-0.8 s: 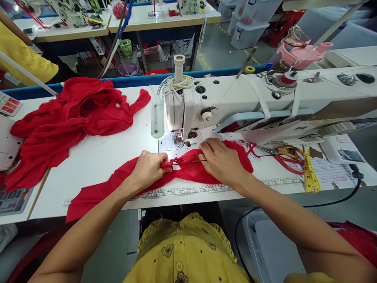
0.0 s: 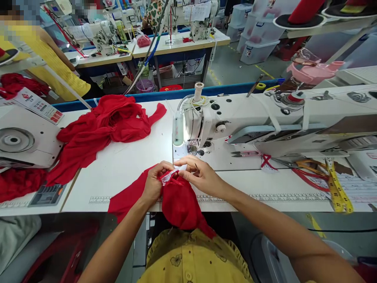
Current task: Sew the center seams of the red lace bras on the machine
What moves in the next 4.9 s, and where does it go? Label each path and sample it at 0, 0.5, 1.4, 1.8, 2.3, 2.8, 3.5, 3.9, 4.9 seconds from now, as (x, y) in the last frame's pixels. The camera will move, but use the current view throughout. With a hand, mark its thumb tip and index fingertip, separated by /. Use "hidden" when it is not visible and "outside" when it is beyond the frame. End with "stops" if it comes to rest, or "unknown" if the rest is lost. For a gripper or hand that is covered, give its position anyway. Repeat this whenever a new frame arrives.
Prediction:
red lace bra: (171, 193) (174, 195) (180, 196) (182, 196) (181, 196) (182, 197) (184, 197) (186, 196) (180, 195)
thin metal pick tool: hidden hidden hidden hidden hidden hidden hidden (206, 173) (227, 170)
left hand: (177, 174)/(174, 174) (176, 174)/(174, 177) (182, 173)/(181, 181) (183, 174)/(183, 182) (186, 173)/(183, 183) (188, 176)/(185, 185) (184, 177)/(182, 186) (188, 178)/(186, 188) (181, 176)/(178, 185)
right hand: (179, 171)/(174, 168) (183, 168)/(182, 173) (193, 176)/(190, 174) (190, 178)/(185, 176) (195, 188)/(200, 201) (195, 187)/(203, 198) (203, 182)/(200, 176) (196, 176)/(196, 183) (212, 171)/(220, 182)

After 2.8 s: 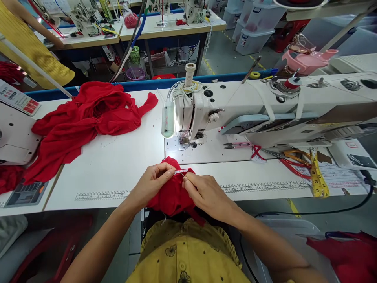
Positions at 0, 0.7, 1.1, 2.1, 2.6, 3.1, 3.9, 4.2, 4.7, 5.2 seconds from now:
thin metal pick tool: hidden hidden (198, 165) (219, 162) (211, 162) (195, 174) (189, 185) (187, 178) (192, 174) (197, 171)
left hand: (179, 169)/(177, 178) (175, 171)/(173, 179) (179, 171)/(177, 181) (172, 170)/(169, 179) (172, 172)/(169, 181) (170, 173)/(172, 181) (179, 180)/(175, 182) (180, 177)/(178, 183) (171, 171)/(173, 177) (175, 175)/(174, 179)
right hand: (186, 179)/(195, 191) (195, 175)/(192, 169) (187, 169)/(188, 175) (204, 163)/(211, 174) (201, 163)/(202, 170) (181, 178)/(182, 181) (182, 179)/(177, 179) (184, 177)/(183, 183) (183, 178)/(182, 174) (180, 181)/(184, 181)

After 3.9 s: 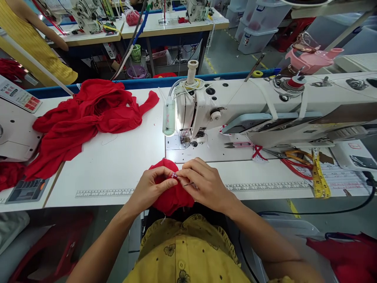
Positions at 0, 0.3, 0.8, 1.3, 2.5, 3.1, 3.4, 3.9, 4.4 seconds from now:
red lace bra: (172, 191) (172, 190) (173, 189) (174, 191) (164, 174) (158, 165) stops
thin metal pick tool: (189, 184) (187, 176) (193, 173) (197, 170) (188, 172) (183, 177) (187, 167) stops
left hand: (179, 178)/(176, 181) (180, 176)/(179, 181) (171, 169)/(173, 175) (175, 174)/(175, 178) (181, 146)/(177, 142) (165, 172)/(168, 155) (181, 176)/(181, 159) (179, 173)/(181, 158) (181, 170)/(181, 151)
right hand: (183, 177)/(177, 178) (185, 175)/(183, 181) (183, 176)/(182, 173) (180, 180)/(184, 179) (186, 171)/(184, 167) (181, 177)/(178, 169) (186, 162)/(181, 162) (187, 161)/(180, 157) (187, 161)/(181, 157)

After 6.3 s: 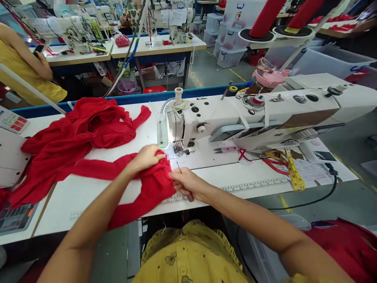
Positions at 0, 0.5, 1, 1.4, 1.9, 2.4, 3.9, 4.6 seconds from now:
red lace bra: (148, 181) (157, 180) (156, 180) (156, 179) (156, 176) (156, 175) stops
thin metal pick tool: (179, 168) (181, 175) (183, 169) (185, 172) stops
left hand: (163, 152)/(161, 154) (171, 154)/(168, 153) (173, 172)/(177, 163) (173, 171)/(177, 160) (174, 165)/(176, 156) (174, 165)/(176, 154) (174, 166)/(178, 156) (172, 163)/(176, 154)
right hand: (164, 173)/(177, 178) (178, 170)/(176, 167) (183, 164)/(176, 157) (185, 165)/(179, 163) (185, 165)/(177, 162) (185, 165)/(179, 161) (189, 164)/(180, 164) (192, 164)/(185, 166)

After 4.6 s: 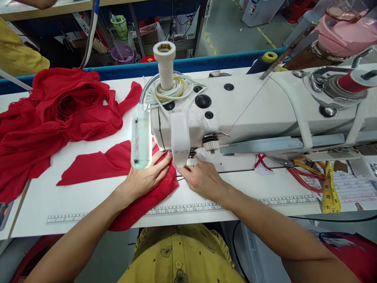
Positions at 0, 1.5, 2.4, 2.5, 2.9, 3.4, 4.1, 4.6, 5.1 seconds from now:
red lace bra: (143, 178) (141, 171) (139, 170) (139, 169) (138, 166) (136, 164) (126, 171) outside outside
left hand: (165, 166)/(172, 154) (158, 168)/(172, 159) (162, 166)/(171, 157) (160, 164)/(170, 155) (158, 162)/(169, 154) (155, 157)/(165, 151) (156, 175)/(159, 176) unknown
right hand: (190, 169)/(181, 171) (190, 167)/(181, 167) (190, 166)/(179, 165) (189, 165)/(180, 166) (189, 166)/(180, 166) (183, 168)/(180, 166) (177, 174)/(179, 174) unknown

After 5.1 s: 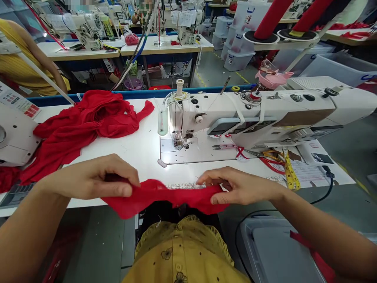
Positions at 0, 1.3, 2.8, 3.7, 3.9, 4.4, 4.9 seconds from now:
red lace bra: (170, 197) (173, 162) stops
thin metal pick tool: hidden (188, 175) (183, 168) hidden hidden hidden (189, 166)
left hand: (136, 185)/(131, 178) (171, 189)/(175, 170) (171, 164)/(175, 156) (172, 167)/(174, 156) (172, 166)/(175, 159) (172, 166)/(174, 157) (171, 164)/(174, 155)
right hand: (211, 201)/(200, 188) (184, 170)/(178, 166) (178, 162)/(174, 157) (177, 167)/(176, 154) (177, 168)/(175, 154) (177, 167)/(175, 157) (181, 158)/(178, 156)

